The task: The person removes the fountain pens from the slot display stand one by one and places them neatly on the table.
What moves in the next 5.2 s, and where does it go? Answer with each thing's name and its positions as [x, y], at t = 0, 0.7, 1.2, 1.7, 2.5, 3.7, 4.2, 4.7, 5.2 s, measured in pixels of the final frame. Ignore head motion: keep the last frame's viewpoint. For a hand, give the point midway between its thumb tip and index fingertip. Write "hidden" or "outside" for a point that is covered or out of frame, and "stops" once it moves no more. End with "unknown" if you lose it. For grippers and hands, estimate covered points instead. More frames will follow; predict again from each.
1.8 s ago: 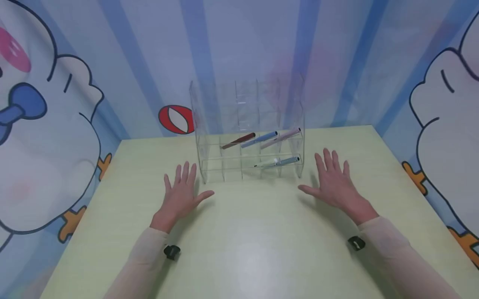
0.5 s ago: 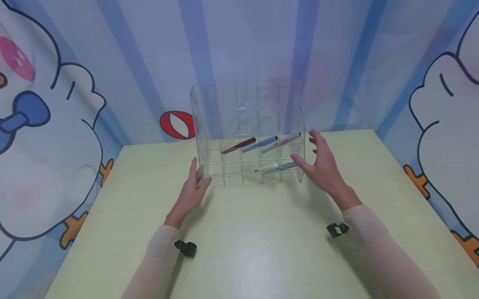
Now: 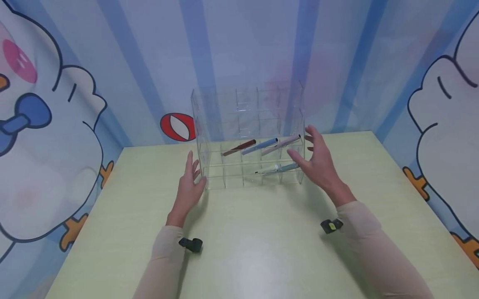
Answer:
pink fountain pen: [281, 145] [281, 145] [281, 145] [281, 145] [281, 144] [291, 140] [299, 140] stops
right hand: [293, 138] [292, 137] [289, 137] [287, 136] [284, 137] [296, 135] [306, 137] stops

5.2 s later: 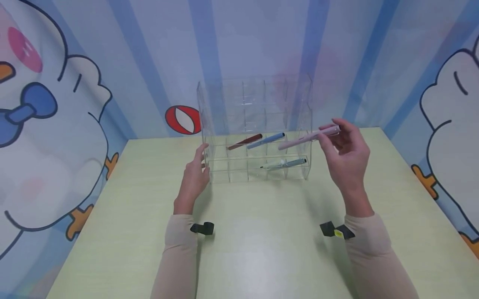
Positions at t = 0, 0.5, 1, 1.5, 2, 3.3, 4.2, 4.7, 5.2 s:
pink fountain pen: [309, 138] [303, 146] [302, 149] [300, 154] [298, 158] [269, 181] [258, 199] [255, 208] [255, 215]
right hand: [318, 131] [314, 135] [310, 136] [304, 137] [303, 141] [267, 158] [254, 176] [249, 184] [250, 192]

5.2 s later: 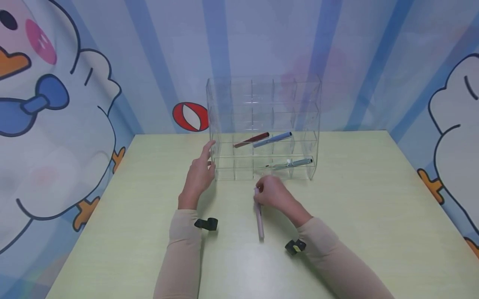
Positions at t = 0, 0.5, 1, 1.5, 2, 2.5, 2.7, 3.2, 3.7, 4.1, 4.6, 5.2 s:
right hand: [255, 191] [256, 198] [254, 199] [252, 199] [249, 199] [248, 198] [248, 198] [249, 193] [250, 188] [253, 181] [261, 169] [270, 153]

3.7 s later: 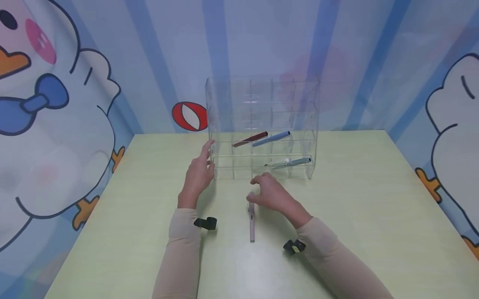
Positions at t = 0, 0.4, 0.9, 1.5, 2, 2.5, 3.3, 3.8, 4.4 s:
right hand: [249, 187] [251, 180] [259, 168] [269, 152] [275, 146] [280, 140] [280, 133] [274, 133] [272, 135]

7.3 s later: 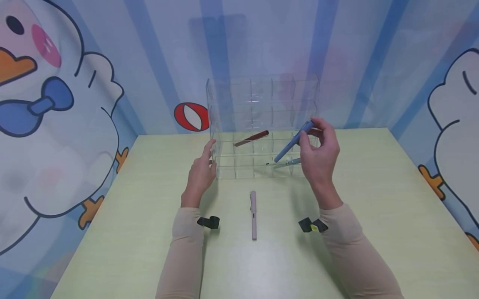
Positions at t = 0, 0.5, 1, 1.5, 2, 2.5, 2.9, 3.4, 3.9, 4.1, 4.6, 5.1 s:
blue fountain pen: [293, 142] [287, 152] [282, 167] [279, 179] [275, 189] [270, 195] [269, 199] [267, 203] [266, 205] [266, 208] [264, 212] [263, 215]
right hand: [300, 128] [291, 134] [283, 144] [277, 155] [271, 165] [265, 172] [264, 176] [264, 179] [262, 183] [262, 183] [261, 187] [259, 191]

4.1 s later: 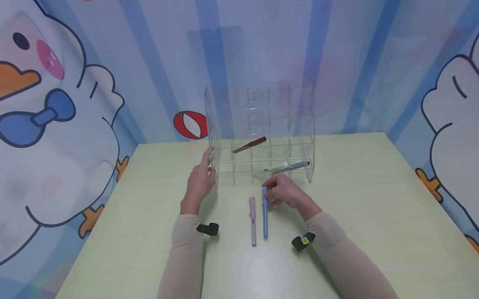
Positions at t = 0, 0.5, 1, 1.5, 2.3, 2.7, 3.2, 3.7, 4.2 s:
blue fountain pen: [265, 213] [263, 217] [263, 220] stops
right hand: [261, 189] [260, 193] [259, 196] [258, 197] [258, 197] [258, 196] [260, 184] [259, 168] [261, 157]

